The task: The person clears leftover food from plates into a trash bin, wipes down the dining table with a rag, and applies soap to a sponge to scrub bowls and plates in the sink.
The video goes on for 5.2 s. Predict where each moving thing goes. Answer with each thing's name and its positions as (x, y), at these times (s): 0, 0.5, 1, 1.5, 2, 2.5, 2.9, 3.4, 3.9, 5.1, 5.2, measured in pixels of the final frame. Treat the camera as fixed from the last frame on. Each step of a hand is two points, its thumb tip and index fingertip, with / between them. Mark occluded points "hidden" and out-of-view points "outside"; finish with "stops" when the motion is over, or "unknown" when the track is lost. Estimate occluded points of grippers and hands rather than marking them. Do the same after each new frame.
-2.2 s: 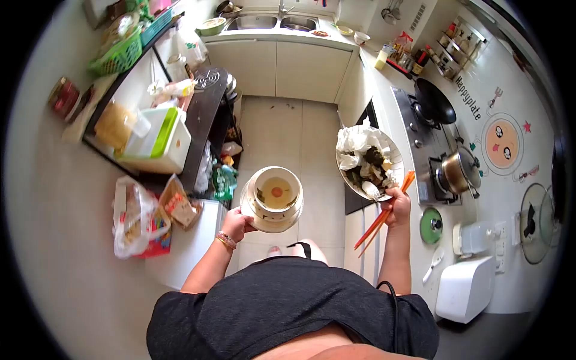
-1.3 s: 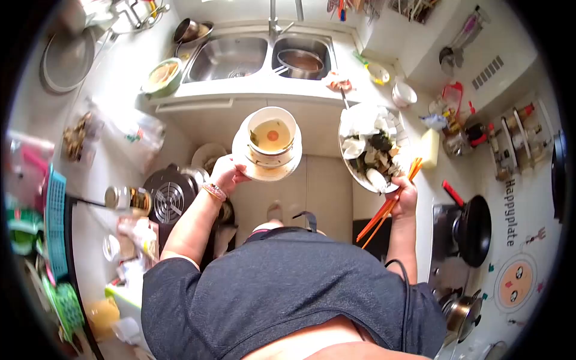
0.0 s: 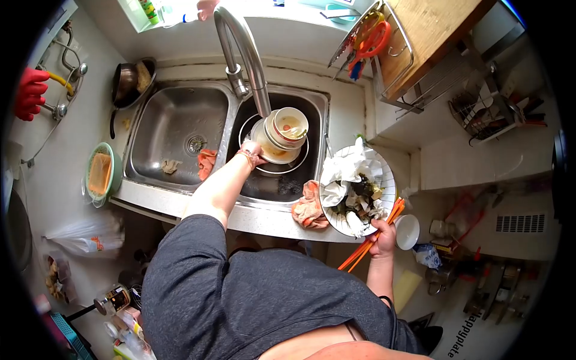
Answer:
large white striped bowl: (357, 192) (343, 181) (253, 197) (175, 265) (173, 247) (174, 236) (174, 241) (174, 248) (175, 255) (154, 248) (155, 245)
bunch of orange chopsticks: (373, 235) (367, 222) (300, 213) (186, 210) (150, 251) (158, 244) (140, 240) (154, 227) (258, 162) (256, 157) (256, 157)
metal spoon: (328, 146) (304, 140) (205, 187) (148, 274) (162, 263) (167, 253) (164, 257) (152, 265) (151, 273) (143, 256) (153, 252)
pile of used tissues and food scraps: (354, 185) (340, 174) (254, 187) (181, 263) (178, 247) (178, 234) (179, 242) (175, 249) (174, 254) (161, 245) (161, 242)
left hand: (263, 152)/(264, 143) (262, 151)/(262, 146) (230, 221)/(240, 200) (168, 287)/(171, 270) (175, 263)/(176, 253) (178, 250)/(179, 243) (176, 258)/(175, 248) (171, 271)/(171, 258) (170, 278)/(173, 265) (153, 266)/(160, 251) (153, 262)/(161, 248)
right hand: (375, 221)/(377, 210) (366, 205)/(367, 194) (287, 203)/(285, 195) (163, 205)/(175, 216) (142, 254)/(143, 253) (153, 246)/(152, 244) (132, 246)/(132, 244) (145, 232)/(141, 228) (256, 169)/(248, 162) (146, 252)/(145, 250) (158, 247)/(157, 246)

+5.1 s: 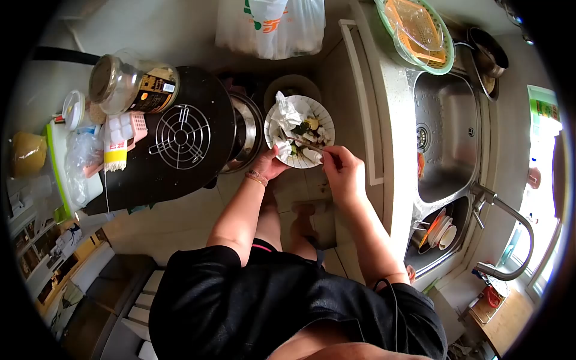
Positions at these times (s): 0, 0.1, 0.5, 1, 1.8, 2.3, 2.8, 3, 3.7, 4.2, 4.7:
large white striped bowl: (300, 131) (300, 125) (296, 112) (287, 104) (287, 102) (290, 97) (295, 96) (293, 100) (350, 183) (447, 240) (448, 233)
metal spoon: (304, 144) (306, 142) (309, 126) hidden hidden hidden (314, 112) (324, 108) (405, 271) (446, 275) (467, 258)
pile of used tissues and food scraps: (295, 126) (295, 120) (292, 110) (296, 93) (308, 94) (308, 94) (308, 94) (308, 94) hidden hidden hidden
orange and beige rag: (410, 273) (410, 273) (410, 273) (410, 273) (410, 273) (410, 273) (410, 273) (410, 273) (410, 273) (402, 282) (405, 275)
left hand: (274, 147)/(291, 134) (276, 139)/(292, 128) (287, 120)/(291, 115) (290, 102)/(274, 101) (295, 98)/(271, 97) (298, 94)/(276, 89) (299, 91)/(286, 89) (288, 108)/(291, 104) (336, 215)/(342, 191) (445, 241)/(442, 233) (449, 230)/(445, 223)
right hand: (324, 157)/(324, 151) (326, 160)/(325, 154) (321, 146)/(315, 137) (315, 120)/(313, 122) (313, 127)/(310, 120) (318, 133)/(317, 126) (330, 142)/(327, 131) (329, 146)/(328, 132) (371, 282)/(380, 273) (394, 299)/(411, 292) (412, 290)/(417, 285)

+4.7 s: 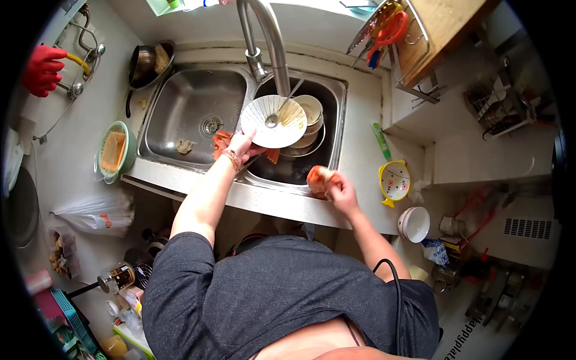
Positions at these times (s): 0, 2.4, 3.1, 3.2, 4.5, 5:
metal spoon: (283, 104) (256, 98) stops
orange and beige rag: (322, 181) (302, 108) (293, 109) (295, 110) (303, 102) (296, 99)
left hand: (255, 128)/(257, 128) (282, 96)/(291, 96) (279, 95)/(289, 97) (282, 96)/(291, 98) (293, 110)/(290, 82) (280, 88)/(289, 82)
right hand: (328, 184)/(328, 173) (307, 87)/(304, 88) (283, 100)/(288, 100) (284, 99)/(290, 99) (300, 81)/(289, 80) (286, 109)/(296, 87)

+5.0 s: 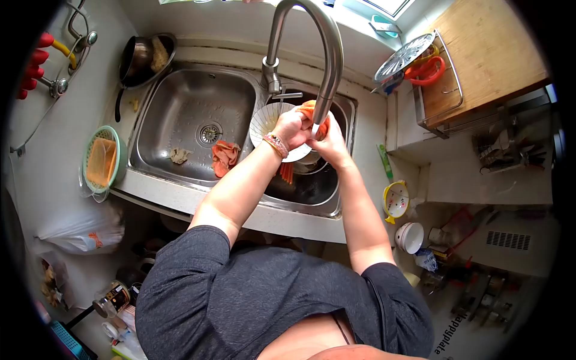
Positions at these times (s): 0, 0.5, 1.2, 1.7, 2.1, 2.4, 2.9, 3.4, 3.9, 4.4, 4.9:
orange and beige rag: (313, 119) (310, 124) (298, 131) (340, 143) (335, 138) (333, 143) (329, 165) (235, 142) (328, 306) outside outside
left hand: (308, 110)/(316, 104) (318, 149)/(310, 99) (304, 134)/(309, 135) (345, 144)/(346, 144) (349, 153)/(346, 152) (338, 157)/(335, 158) (327, 171)/(322, 163) (241, 140)/(241, 129) (315, 315)/(334, 302) outside outside
right hand: (311, 133)/(323, 110) (314, 124)/(309, 113) (301, 90)/(300, 89) (355, 133)/(349, 131) (326, 130)/(336, 132) (331, 135)/(333, 137) (330, 154)/(331, 153) (314, 188)/(319, 170) (321, 309)/(340, 296) outside outside

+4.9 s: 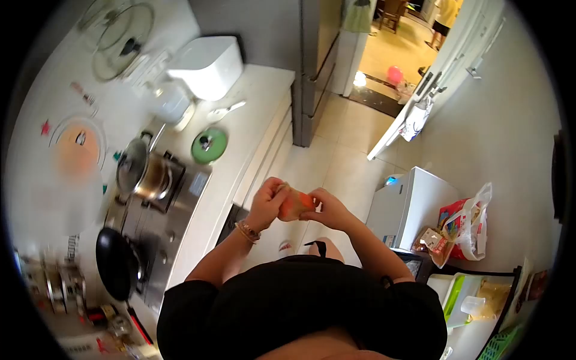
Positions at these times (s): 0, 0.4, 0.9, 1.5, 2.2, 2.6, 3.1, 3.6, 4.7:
orange and beige rag: (295, 204) (368, 101) (390, 34) (418, 33) (405, 9) (409, 7) (413, 1) outside outside
left hand: (288, 191)/(288, 188) (366, 100)/(362, 96) (388, 29)/(387, 27) (420, 28)/(420, 28) (404, 8)/(404, 9) (411, 5)/(412, 6) (417, 3)/(419, 3) outside/(403, 0) outside
right hand: (304, 220)/(307, 203) (375, 101)/(371, 101) (390, 38)/(392, 38) (420, 36)/(419, 38) (405, 8)/(404, 7) (409, 8)/(408, 10) (414, 1)/(414, 1) outside outside

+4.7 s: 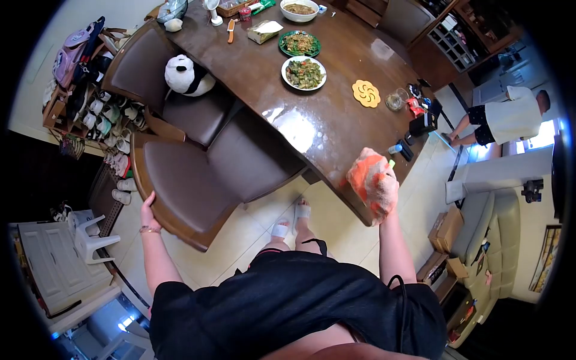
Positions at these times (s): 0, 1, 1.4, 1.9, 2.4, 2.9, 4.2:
orange and beige rag: (373, 183) (403, 61) (378, 63) (336, 26) (330, 67) (379, 53) (387, 75)
brown wooden dining chair: (212, 175) (212, 131) stops
left hand: (152, 191)/(160, 188) (260, 60)/(256, 59) (266, 47)/(257, 42) stops
right hand: (384, 163)/(377, 164) (397, 53)/(401, 53) (376, 60)/(388, 59) (333, 22)/(334, 18) (335, 63)/(331, 59) (378, 45)/(377, 45) (386, 69)/(397, 75)

